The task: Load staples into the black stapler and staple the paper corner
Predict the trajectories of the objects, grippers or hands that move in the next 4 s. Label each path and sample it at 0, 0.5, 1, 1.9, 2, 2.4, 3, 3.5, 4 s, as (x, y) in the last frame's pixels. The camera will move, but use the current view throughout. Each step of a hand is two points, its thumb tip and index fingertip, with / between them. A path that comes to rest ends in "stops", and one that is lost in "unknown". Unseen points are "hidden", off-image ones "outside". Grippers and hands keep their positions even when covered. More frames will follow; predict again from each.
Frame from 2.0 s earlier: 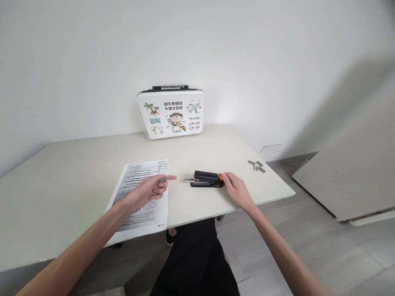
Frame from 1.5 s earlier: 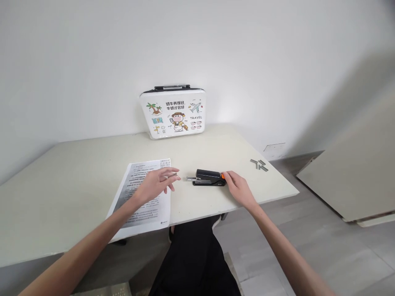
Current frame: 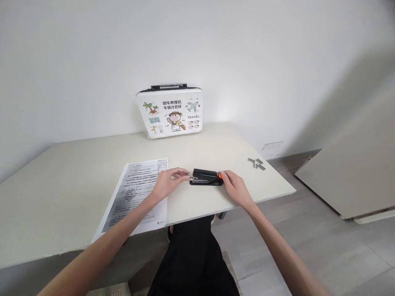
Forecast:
black stapler with orange button: (206, 178) (207, 178) (206, 177) (209, 188) (209, 187) (207, 188) (192, 187) (193, 188) (181, 187)
printed paper sheets: (137, 197) (137, 197) (137, 197) (137, 197) (137, 197) (137, 198) (137, 201) (142, 201) (150, 202)
left hand: (190, 176)/(189, 175) (191, 178)/(192, 176) (187, 180)/(189, 177) (199, 195)/(198, 186) (199, 196)/(198, 186) (152, 235)/(159, 201) (145, 232)/(158, 212) (156, 242)/(163, 210) (182, 202)/(184, 175)
right hand: (222, 172)/(218, 178) (222, 172)/(218, 178) (222, 173)/(218, 179) (213, 190)/(215, 182) (213, 190)/(215, 182) (212, 192)/(215, 184) (195, 193)/(200, 186) (196, 190)/(199, 185) (173, 173)/(174, 175)

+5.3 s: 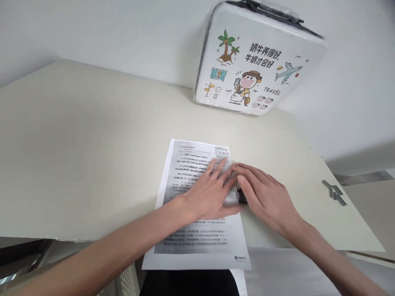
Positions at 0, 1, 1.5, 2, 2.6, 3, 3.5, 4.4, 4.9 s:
black stapler with orange button: (250, 195) (247, 194) (248, 193) (248, 194) (261, 195) (263, 198) (300, 209) (342, 199) (320, 191)
printed paper sheets: (197, 199) (197, 200) (197, 200) (198, 200) (196, 202) (198, 200) (198, 204) (290, 164) (293, 168)
left hand: (246, 209)/(246, 175) (246, 207)/(241, 176) (246, 206)/(243, 174) (246, 206)/(243, 175) (242, 204)/(241, 175) (246, 208)/(243, 175) (161, 222)/(172, 184) (285, 177)/(269, 153) (251, 152)/(243, 138)
right hand: (243, 178)/(231, 169) (241, 179)/(231, 169) (241, 178)/(232, 169) (241, 179)/(232, 168) (235, 180)/(226, 166) (253, 194)/(242, 181) (305, 219)/(300, 206) (353, 207)/(334, 202) (327, 197)/(314, 193)

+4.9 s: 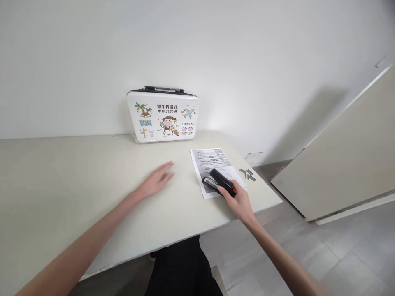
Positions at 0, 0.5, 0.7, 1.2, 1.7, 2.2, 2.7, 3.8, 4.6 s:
black stapler with orange button: (220, 183) (164, 172) (161, 172) (161, 173) (160, 172) (153, 174) (154, 177) (165, 166) (164, 169)
left hand: (175, 173)/(175, 164) (140, 164)/(145, 166) (141, 166)/(145, 168) (125, 162)/(130, 164) (122, 159)/(127, 163) (131, 163)/(143, 167) (132, 167)/(142, 166) (141, 173)/(143, 162) (140, 174)/(142, 164)
right hand: (220, 186)/(222, 186) (164, 176)/(168, 172) (162, 174)/(164, 171) (173, 165)/(169, 171) (165, 174)/(166, 170) (169, 177)/(158, 176) (163, 178)/(158, 184) (172, 171)/(172, 168) (167, 173)/(172, 169)

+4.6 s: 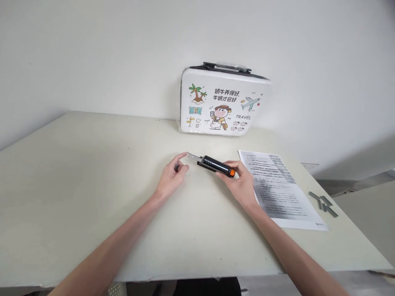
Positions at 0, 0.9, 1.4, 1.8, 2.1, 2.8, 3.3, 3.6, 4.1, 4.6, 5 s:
black stapler with orange button: (216, 166) (210, 170) (186, 154) (177, 145) stops
printed paper sheets: (277, 187) (277, 187) (277, 187) (277, 187) (277, 187) (277, 187) (277, 187) (280, 183) (223, 212) (203, 224) (200, 229)
silver staple strip: hidden hidden hidden (178, 172) (186, 176) (315, 190) hidden hidden hidden hidden hidden
left hand: (188, 166)/(188, 154) (189, 173)/(191, 166) (198, 172)/(185, 178) (174, 152)/(183, 160) (181, 156)/(194, 163) (191, 155)/(201, 161) (192, 156)/(202, 163) (196, 155)/(204, 164) (221, 208)/(222, 187) (201, 220)/(210, 196) (196, 218)/(207, 197)
right hand: (219, 173)/(225, 169) (212, 175)/(218, 170) (187, 157)/(193, 153) (186, 152)/(189, 138) (184, 184)/(179, 175) (310, 193)/(306, 184) (320, 202)/(317, 188) (289, 224)/(281, 202) (224, 274)/(223, 237) (281, 259)/(286, 229) (314, 202)/(338, 197)

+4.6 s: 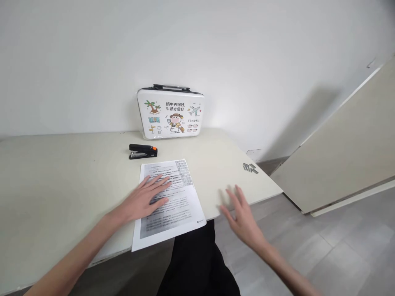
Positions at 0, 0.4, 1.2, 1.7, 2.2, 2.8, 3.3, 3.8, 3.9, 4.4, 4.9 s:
black stapler with orange button: (143, 151) (143, 151) (143, 151) (143, 151) (143, 151) (143, 151) (143, 151) (143, 151) (143, 151) (144, 153) (169, 154)
printed paper sheets: (168, 201) (164, 201) (159, 191) stops
pile of silver staple strips: (251, 169) (251, 169) (194, 153) (167, 155) stops
left hand: (168, 200)/(174, 183) (164, 200)/(171, 183) (164, 200)/(171, 184) (162, 199)/(169, 182) (155, 191)/(163, 182) (154, 190)/(161, 180) (150, 188)/(155, 180) (142, 181)/(147, 181) (141, 174)/(144, 173) (142, 152)/(140, 150) (165, 156)/(164, 151)
right hand: (223, 207)/(226, 190) (245, 171)/(259, 165) (192, 154)/(189, 150) (165, 147)/(160, 149) (162, 144)/(156, 149) (173, 145)/(170, 146) (173, 148)/(171, 148) (197, 154)/(197, 157) (199, 155)/(199, 158) stops

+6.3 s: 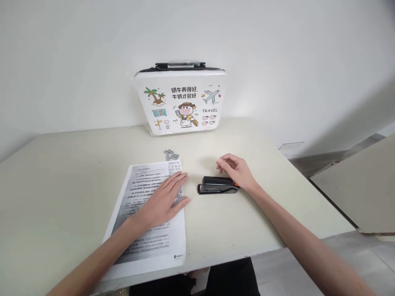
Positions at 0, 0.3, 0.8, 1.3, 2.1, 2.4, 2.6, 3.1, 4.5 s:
silver staple strip: hidden hidden hidden hidden hidden (164, 155) (162, 148) (184, 168) (191, 187)
left hand: (189, 200)/(192, 178) (185, 198)/(189, 181) (201, 193)/(202, 185) (204, 190)/(199, 187) (170, 156)/(164, 160) (170, 156)/(164, 160) (164, 149)/(161, 153) (185, 171)/(185, 185) (188, 189)/(194, 187)
right hand: (218, 161)/(219, 166) (220, 160)/(221, 168) (222, 159)/(222, 170) (225, 157)/(222, 170) (229, 151)/(225, 164) (228, 152)/(224, 164) (228, 152)/(224, 165) (226, 154)/(224, 167) (219, 161)/(220, 171)

